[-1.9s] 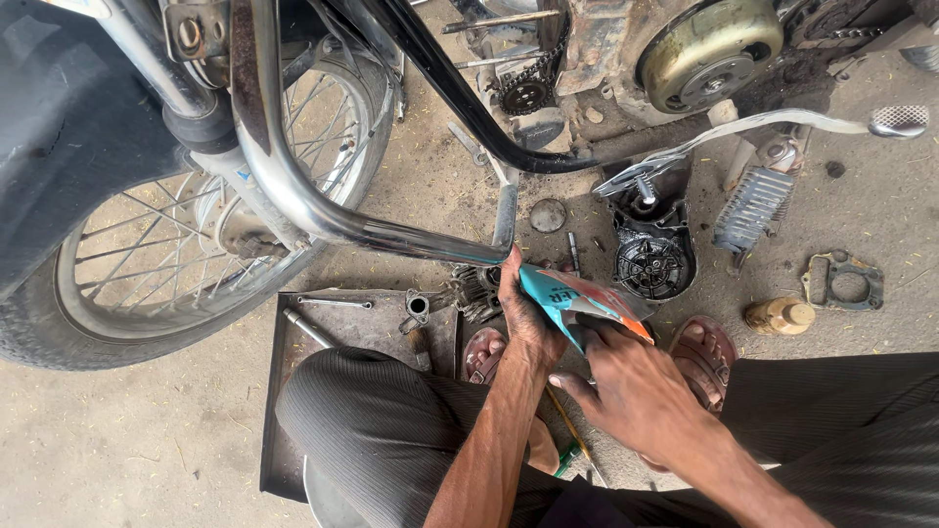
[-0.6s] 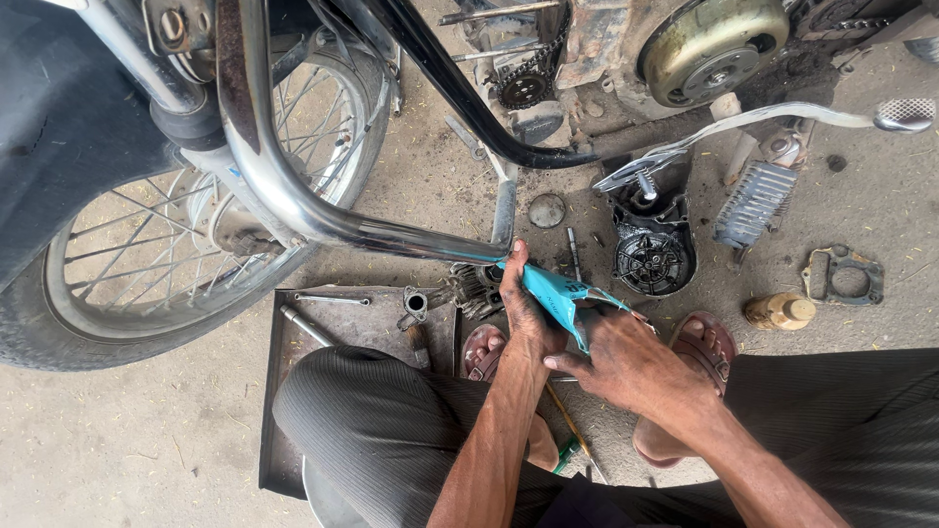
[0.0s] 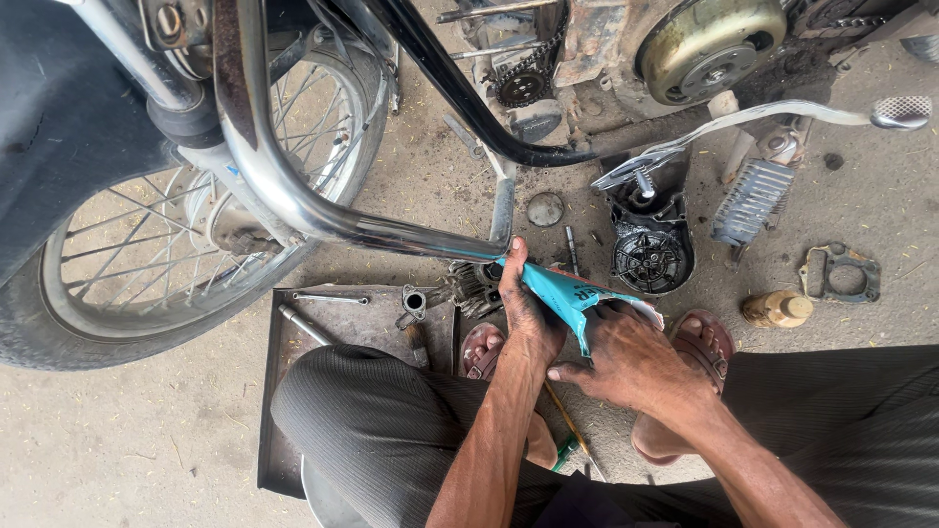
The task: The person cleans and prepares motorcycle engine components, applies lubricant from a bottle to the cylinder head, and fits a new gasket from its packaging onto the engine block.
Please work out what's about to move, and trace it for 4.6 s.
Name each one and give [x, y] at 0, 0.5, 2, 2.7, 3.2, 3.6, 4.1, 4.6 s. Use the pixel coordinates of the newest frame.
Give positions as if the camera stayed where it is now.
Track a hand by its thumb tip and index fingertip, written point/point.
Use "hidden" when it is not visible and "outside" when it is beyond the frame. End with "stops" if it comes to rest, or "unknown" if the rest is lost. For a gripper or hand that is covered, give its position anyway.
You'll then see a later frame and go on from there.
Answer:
left hand: [512, 245]/[562, 268] [525, 242]/[564, 268] [524, 245]/[563, 274] [494, 259]/[525, 256] [489, 256]/[526, 259] [500, 256]/[540, 259] stops
right hand: [558, 383]/[588, 325] [560, 391]/[595, 341] [565, 400]/[611, 344] [703, 347]/[693, 281] [617, 371]/[639, 315] [560, 370]/[590, 299] [548, 389]/[571, 328] [549, 388]/[584, 340]

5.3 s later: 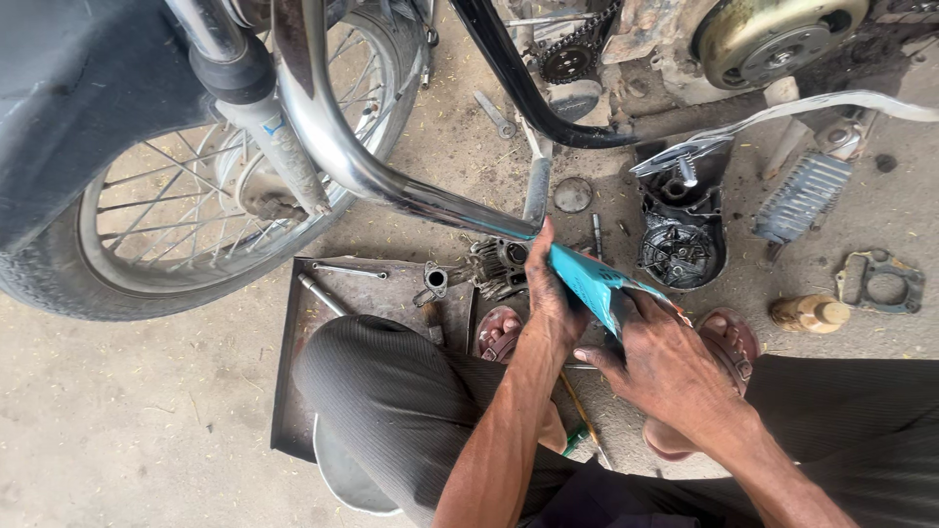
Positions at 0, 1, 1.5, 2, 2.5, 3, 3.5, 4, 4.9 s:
teal and orange gasket packet: [599, 286] [604, 286] [602, 287] [594, 277] [600, 282] [609, 296] [589, 337] [589, 351] [603, 340]
silver metal head gasket: [679, 154] [679, 154] [679, 154] [679, 154] [679, 154] [679, 154] [679, 154] [645, 187] [657, 217]
small teal gasket: hidden hidden hidden [622, 281] [688, 248] [681, 258] stops
left hand: [540, 221]/[581, 250] [517, 236]/[566, 241] [535, 230]/[578, 236] [522, 233]/[564, 240] [515, 237]/[558, 237] [532, 247]/[573, 261] [622, 225]/[611, 192] [613, 185]/[617, 174] [635, 208]/[631, 206]
right hand: [587, 361]/[612, 293] [721, 310]/[724, 299] [599, 374]/[617, 325] [646, 339]/[651, 298] [723, 278]/[728, 264] [637, 319]/[643, 293] [619, 332]/[640, 316] [614, 344]/[630, 317] [664, 290]/[672, 272]

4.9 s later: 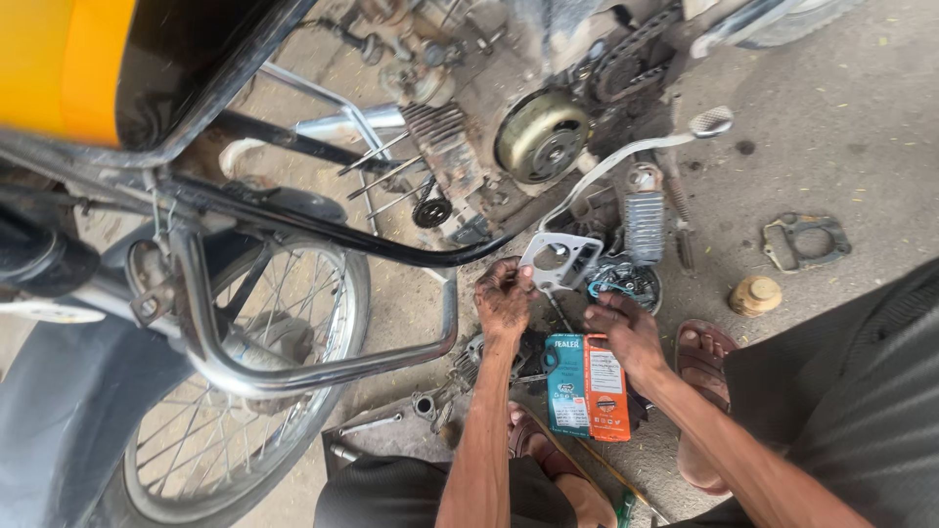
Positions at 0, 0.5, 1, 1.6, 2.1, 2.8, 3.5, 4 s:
silver metal head gasket: [559, 261] [570, 290] [563, 295] [545, 306] [499, 334] [434, 268] [383, 215] [373, 205]
left hand: [530, 266]/[529, 266] [520, 304]/[526, 301] [524, 312]/[523, 309] [536, 321]/[528, 299] [436, 352]/[507, 295] [380, 302]/[388, 287] [377, 211]/[388, 219] [360, 215]/[369, 222]
right hand: [590, 316]/[597, 297] [591, 301]/[592, 312] [600, 283]/[587, 299] [569, 338]/[563, 319] [565, 328]/[562, 306] [562, 320]/[555, 300] [587, 323]/[569, 296] [603, 341]/[578, 313]

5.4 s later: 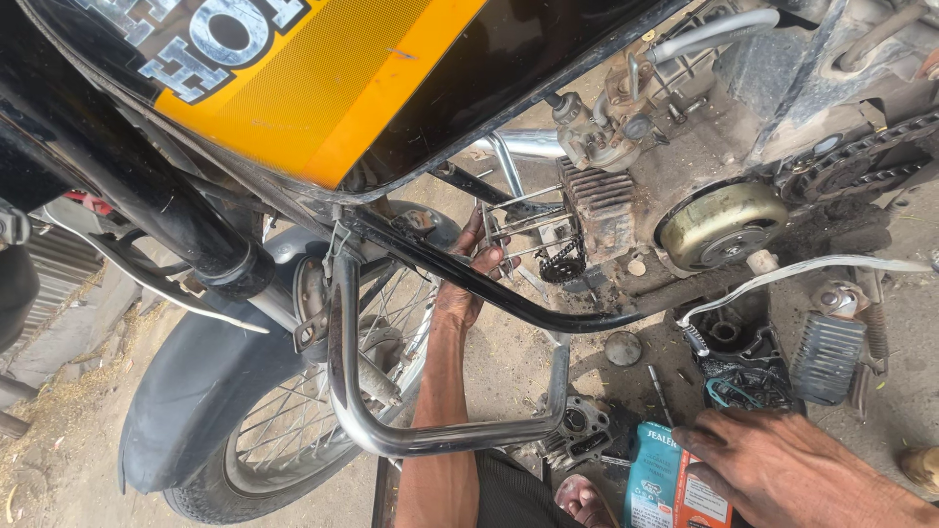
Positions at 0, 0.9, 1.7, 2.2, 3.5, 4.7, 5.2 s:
silver metal head gasket: [494, 239] [524, 208] [511, 204] [563, 181] [573, 207] [617, 158] [567, 192]
left hand: [502, 257]/[481, 210] [536, 252]/[509, 191] [515, 268]/[499, 220] [548, 253]/[531, 216] [550, 229]/[528, 201] [569, 213]/[545, 188] [530, 212]/[527, 203]
right hand: [718, 494]/[696, 444] [575, 310]/[570, 246] [539, 280]/[551, 217] [561, 257]/[553, 227] [578, 223]/[501, 164] [536, 172]/[516, 136] [527, 166]/[542, 149]

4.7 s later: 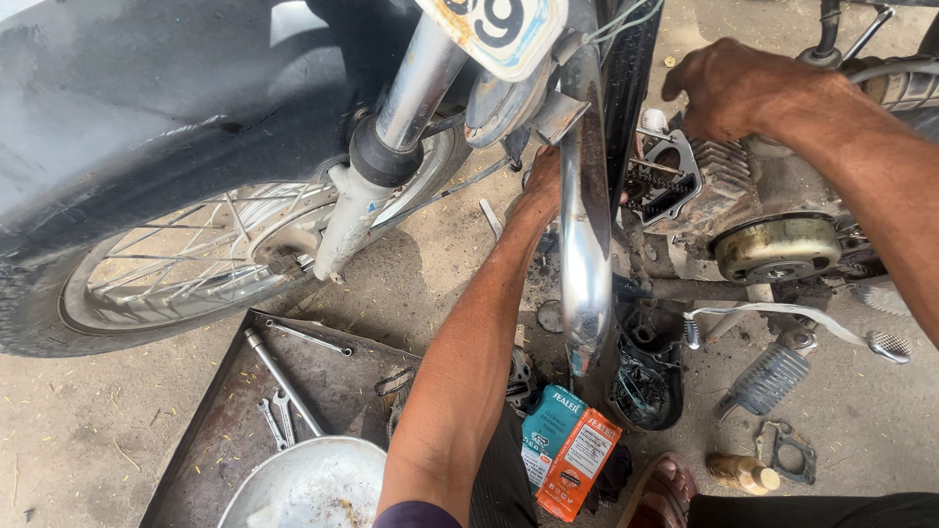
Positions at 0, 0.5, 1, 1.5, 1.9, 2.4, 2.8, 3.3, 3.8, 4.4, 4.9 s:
teal and orange gasket packet: [568, 452] [568, 452] [575, 434] [553, 429] [562, 431] stops
silver metal head gasket: [668, 173] [673, 175] [686, 182] [701, 190] stops
left hand: [610, 195]/[591, 161] [594, 174]/[587, 164] [550, 232]/[544, 217] [526, 404]/[512, 384] [540, 420]/[536, 393] [557, 424]/[547, 393] [555, 418]/[542, 385] [544, 414]/[533, 385] [546, 415]/[536, 386] [591, 409]/[573, 375] [620, 406]/[608, 369]
right hand: [685, 141]/[669, 97] [682, 130]/[695, 124] [599, 438]/[611, 423] [577, 418]/[582, 409] [634, 398]/[629, 396] [637, 385]/[635, 388] [627, 397]/[624, 394] [616, 397]/[620, 401] [625, 397]/[626, 394] [640, 383]/[636, 377] [639, 384]/[633, 379]

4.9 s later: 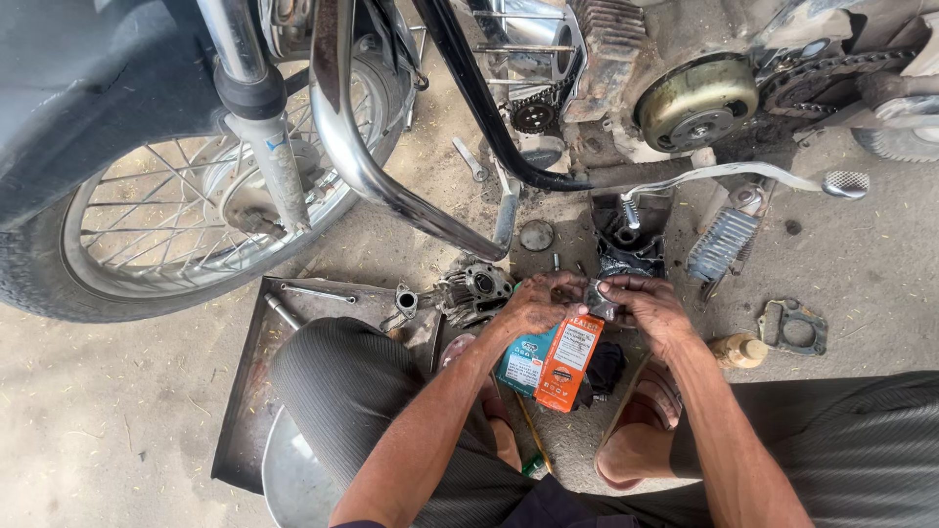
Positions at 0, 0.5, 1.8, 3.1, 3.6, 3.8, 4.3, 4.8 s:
small clear plastic pouch: [599, 298] [585, 307] [551, 277] [568, 288] [572, 292] [584, 286] [593, 283] [586, 284]
left hand: [589, 314]/[583, 284] [578, 293]/[571, 286] [550, 276]/[542, 270] [561, 284]/[547, 275] [568, 277]/[557, 268] [572, 297]/[567, 280] stops
right hand: [605, 289]/[604, 287] [591, 293]/[594, 274] [631, 251]/[636, 239] [571, 305]/[572, 294] [573, 299]/[578, 292] [598, 283]/[592, 284] [628, 280]/[618, 281] [601, 289]/[598, 290]

